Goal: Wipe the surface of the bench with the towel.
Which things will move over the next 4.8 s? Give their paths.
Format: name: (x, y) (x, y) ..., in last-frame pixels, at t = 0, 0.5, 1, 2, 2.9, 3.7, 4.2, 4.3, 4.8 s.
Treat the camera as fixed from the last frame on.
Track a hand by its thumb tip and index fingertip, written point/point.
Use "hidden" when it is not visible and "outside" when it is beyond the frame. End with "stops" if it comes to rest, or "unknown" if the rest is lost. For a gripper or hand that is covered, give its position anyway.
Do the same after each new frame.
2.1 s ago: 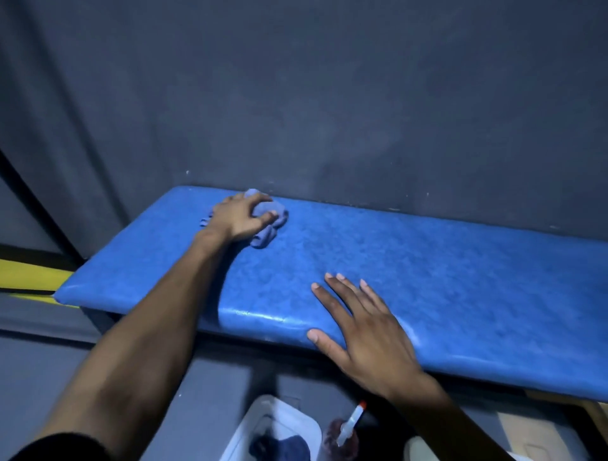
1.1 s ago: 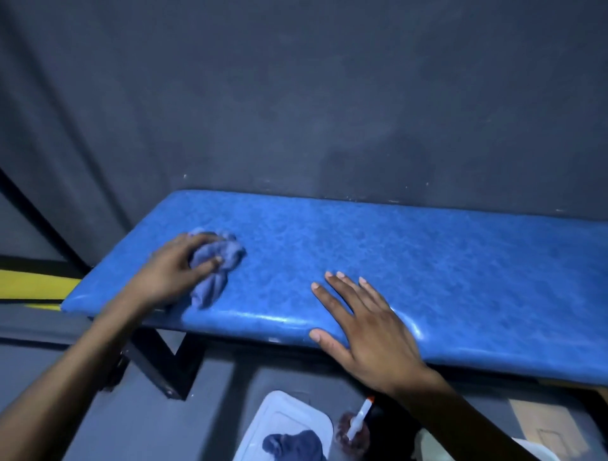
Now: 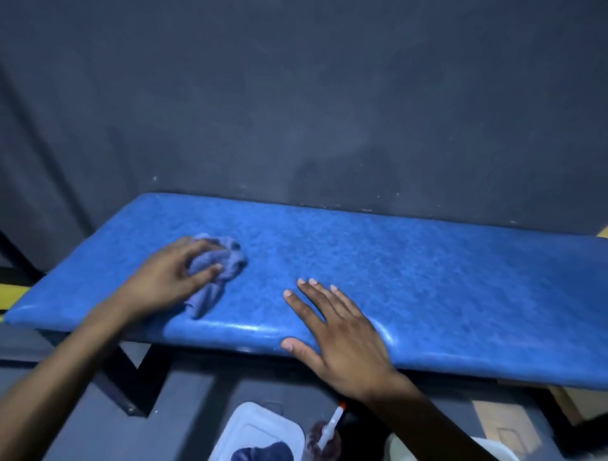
light purple-blue towel: (213, 266) (241, 264) (200, 287) (364, 252) (372, 292) (354, 246) (379, 238) (387, 240) (361, 243)
left hand: (219, 271)/(223, 257) (249, 273)/(256, 258) (207, 298)/(217, 279) (381, 247)/(371, 224) (384, 300)/(384, 279) (364, 244)/(362, 230) (390, 239)/(389, 227) (398, 241)/(398, 229) (375, 244)/(372, 233)
right hand: (286, 337)/(291, 291) (286, 335)/(294, 290) (286, 336)/(291, 290) (424, 335)/(428, 290) (419, 336)/(431, 291) stops

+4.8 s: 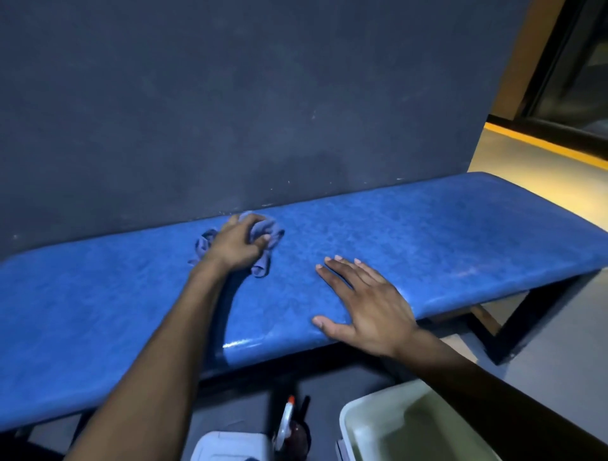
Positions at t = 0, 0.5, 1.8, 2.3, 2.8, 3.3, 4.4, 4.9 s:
light purple-blue towel: (257, 240) (297, 261) (367, 217) (392, 252) (402, 256) (407, 257) (392, 393) (356, 439)
left hand: (267, 238)/(268, 227) (300, 248)/(306, 232) (384, 218)/(374, 206) (398, 257)/(399, 242) (413, 266)/(414, 251) (422, 264)/(419, 248) (417, 408)/(414, 373) outside/(394, 449)
right hand: (317, 316)/(324, 266) (390, 288)/(394, 251) (465, 265)/(472, 239) (465, 266)/(472, 239) (465, 266)/(471, 240) (464, 266)/(471, 239) (454, 294)/(451, 269) (422, 425)/(417, 401)

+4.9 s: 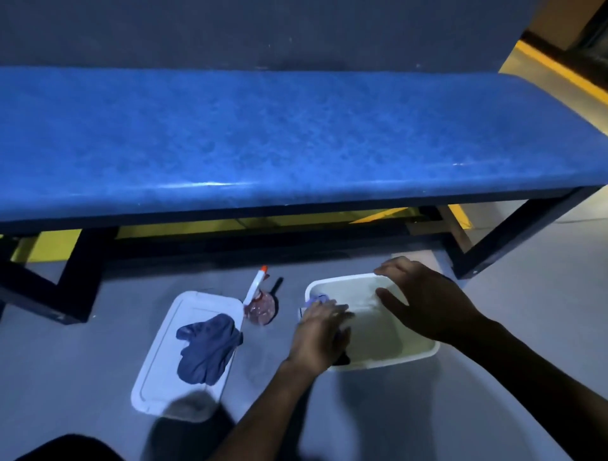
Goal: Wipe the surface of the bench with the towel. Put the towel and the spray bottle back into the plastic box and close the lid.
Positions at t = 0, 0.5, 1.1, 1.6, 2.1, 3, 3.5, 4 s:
light purple-blue towel: (316, 304) (335, 328) (335, 328) (335, 328) (335, 328) (335, 328) hidden hidden
dark blue towel: (208, 348) (208, 348) (208, 348) (208, 348) (208, 348) (226, 348) hidden hidden
pink spray bottle with white and red nozzle: (259, 303) (260, 300) (357, 308) (380, 325) (370, 309) stops
left hand: (343, 330)/(349, 315) (261, 288)/(260, 279) (366, 287)/(385, 285) (412, 356)/(405, 349) (168, 301)/(167, 291) (141, 300)/(143, 290) (169, 310)/(164, 309) (147, 342)/(145, 351)
right hand: (378, 291)/(378, 275) (355, 309)/(354, 289) (406, 279)/(418, 266) (410, 282)/(421, 267) (247, 361)/(255, 328) (209, 349)/(214, 331) unknown

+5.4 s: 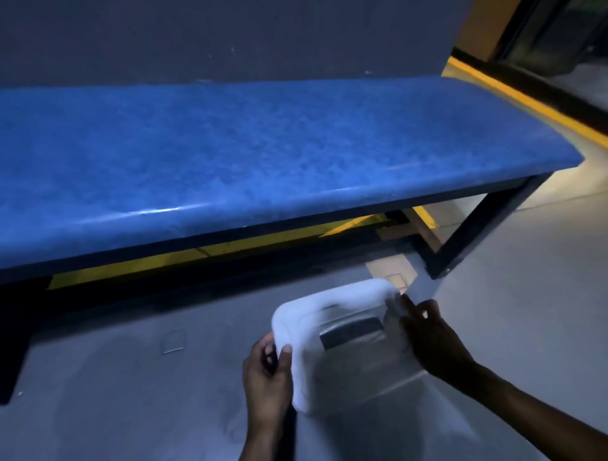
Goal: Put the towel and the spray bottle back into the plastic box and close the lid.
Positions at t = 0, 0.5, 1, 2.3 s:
white plastic box lid: (348, 344) (367, 338) (356, 340) (354, 341)
left hand: (289, 345)/(279, 334) (317, 336)/(314, 330) (299, 343)/(279, 330) (294, 342)/(290, 339)
right hand: (399, 322)/(406, 303) (419, 322)/(413, 302) (407, 317)/(406, 301) (405, 308)/(404, 302)

